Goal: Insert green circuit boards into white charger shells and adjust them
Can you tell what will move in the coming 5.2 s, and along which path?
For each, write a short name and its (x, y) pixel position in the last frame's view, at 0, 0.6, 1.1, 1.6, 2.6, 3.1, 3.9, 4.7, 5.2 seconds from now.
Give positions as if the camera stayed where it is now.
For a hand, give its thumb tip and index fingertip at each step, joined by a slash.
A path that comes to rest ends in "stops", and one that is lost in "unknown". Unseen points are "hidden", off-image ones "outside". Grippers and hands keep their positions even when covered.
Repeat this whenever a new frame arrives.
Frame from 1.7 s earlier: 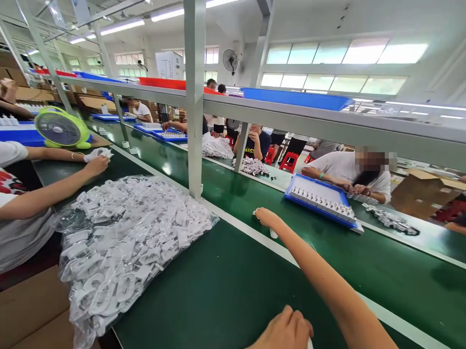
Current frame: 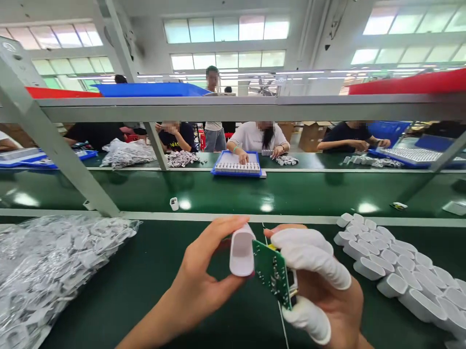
white charger shell: (242, 251) (284, 268) (242, 248) (244, 254) (245, 235) (237, 242) (237, 245) (231, 253) (244, 254)
green circuit board: (273, 273) (289, 220) (265, 266) (263, 260) (242, 239) (236, 241) (235, 245) (231, 252) (246, 251)
left hand: (247, 263)/(249, 224) (293, 298)/(291, 240) (246, 257)/(245, 220) (249, 268)/(249, 229) (254, 246)/(248, 222) (246, 240)/(230, 228) (244, 237)/(233, 235) (248, 241)/(228, 236) (239, 246)/(249, 243)
right hand: (285, 311)/(286, 263) (296, 234)/(305, 209) (275, 321)/(268, 272) (248, 298)/(249, 266) (240, 247)/(243, 208) (235, 253)/(239, 226) (235, 253)/(228, 240) (242, 256)/(241, 233) (257, 246)/(244, 247)

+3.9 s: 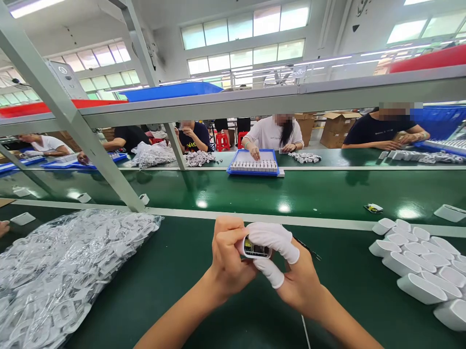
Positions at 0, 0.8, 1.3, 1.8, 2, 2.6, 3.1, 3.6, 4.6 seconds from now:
white charger shell: (256, 246) (251, 255) (264, 256) (264, 262) (265, 263) (258, 248) (260, 255) (261, 258) (264, 261)
green circuit board: (256, 248) (250, 256) (266, 258) (266, 264) (267, 266) (260, 263) (262, 274) (261, 275) (263, 262)
left hand: (263, 239)/(251, 236) (268, 244)/(247, 236) (258, 248)/(270, 246) (262, 255)/(269, 257) (262, 256)/(271, 256) (258, 239)/(249, 260) (250, 241)/(253, 274) (259, 246)/(253, 273) (264, 253)/(267, 250)
right hand: (254, 256)/(247, 241) (262, 260)/(261, 234) (278, 249)/(264, 250) (275, 254)/(267, 265) (276, 258)/(266, 266) (267, 255)/(261, 246) (272, 261)/(262, 255) (275, 260)/(260, 256) (270, 254)/(267, 260)

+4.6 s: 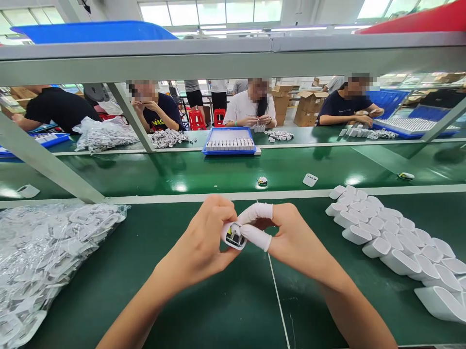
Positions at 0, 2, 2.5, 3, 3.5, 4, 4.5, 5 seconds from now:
white charger shell: (234, 236) (203, 186) stops
green circuit board: (234, 237) (202, 184) stops
white charger shell: hidden (321, 203) (193, 186) (96, 203) (114, 208) (193, 197) (229, 232) (226, 238)
green circuit board: (262, 181) (262, 181) (262, 181) (209, 204) (232, 234) (228, 228) (258, 258) (234, 254)
left hand: (236, 228)/(237, 225) (201, 222)/(207, 208) (191, 195)/(196, 188) (129, 193)/(75, 170) (161, 197)/(98, 200) (201, 213)/(194, 173) (230, 241)/(232, 207) (231, 248)/(233, 212)
right hand: (241, 228)/(238, 234) (304, 199)/(310, 194) (209, 181)/(210, 174) (221, 206)/(225, 202) (244, 234)/(240, 226) (232, 214)/(234, 213) (276, 335)/(264, 276) (238, 307)/(228, 263)

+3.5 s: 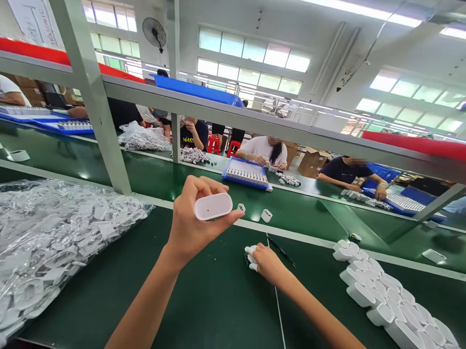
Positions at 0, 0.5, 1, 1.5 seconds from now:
white charger shell: (213, 207) (252, 214) (276, 248) (277, 251)
green circuit board: (248, 259) (260, 246) (339, 268) (319, 260)
left hand: (240, 208)/(210, 199) (253, 227)/(258, 197) (269, 257)/(285, 228) (271, 263)/(292, 231)
right hand: (250, 264)/(247, 255) (251, 238)/(250, 239) (340, 305)/(333, 268) (306, 292)/(300, 261)

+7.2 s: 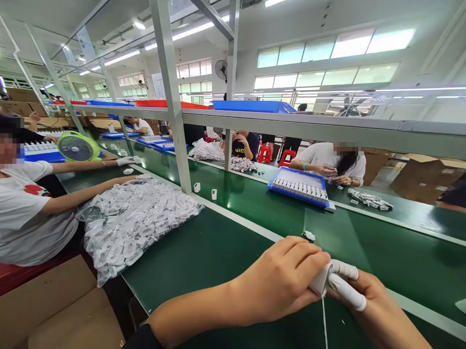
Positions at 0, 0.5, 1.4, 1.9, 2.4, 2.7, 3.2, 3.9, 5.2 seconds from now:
white charger shell: (320, 277) hidden (266, 210) (259, 209) (218, 186) stops
green circuit board: (327, 281) (281, 225) (267, 208) (259, 208) (216, 185) stops
green circuit board: (309, 236) (309, 236) (309, 236) (309, 236) (309, 236) (309, 236) (251, 212) (277, 310) (335, 293)
white charger shell: hidden hidden hidden hidden (349, 344) (252, 284) (262, 289) (241, 241) (302, 278)
left hand: (327, 285)/(330, 263) (324, 300)/(326, 284) (268, 207)/(265, 206) (254, 213)/(252, 203) (256, 306)/(265, 271) (253, 290)/(256, 290) (257, 299)/(264, 280) (245, 250)/(245, 235) (299, 297)/(324, 254)
right hand: (316, 271)/(312, 274) (319, 303)/(323, 315) unknown

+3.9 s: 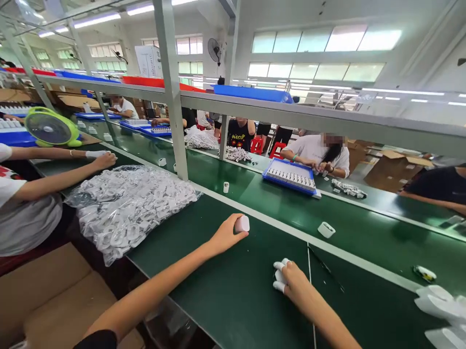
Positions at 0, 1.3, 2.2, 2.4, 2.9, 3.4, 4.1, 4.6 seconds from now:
green circuit board: (277, 276) (318, 257) (307, 241) (307, 239) (289, 228) (290, 235) (296, 234) (292, 236)
white charger shell: (242, 224) (307, 246) (307, 235) (307, 235) (294, 226) (295, 232) (301, 232) (297, 233)
left hand: (246, 232)/(245, 219) (302, 261)/(326, 226) (307, 245)/(324, 221) (307, 246)/(323, 220) (302, 236)/(297, 215) (292, 239)/(300, 209) (299, 242)/(303, 217) (295, 239)/(303, 227)
right hand: (277, 282)/(268, 267) (329, 271)/(334, 249) (311, 241)/(304, 215) (307, 234)/(301, 214) (295, 241)/(308, 219) (297, 245)/(313, 229) (304, 238)/(308, 221) (300, 242)/(310, 225)

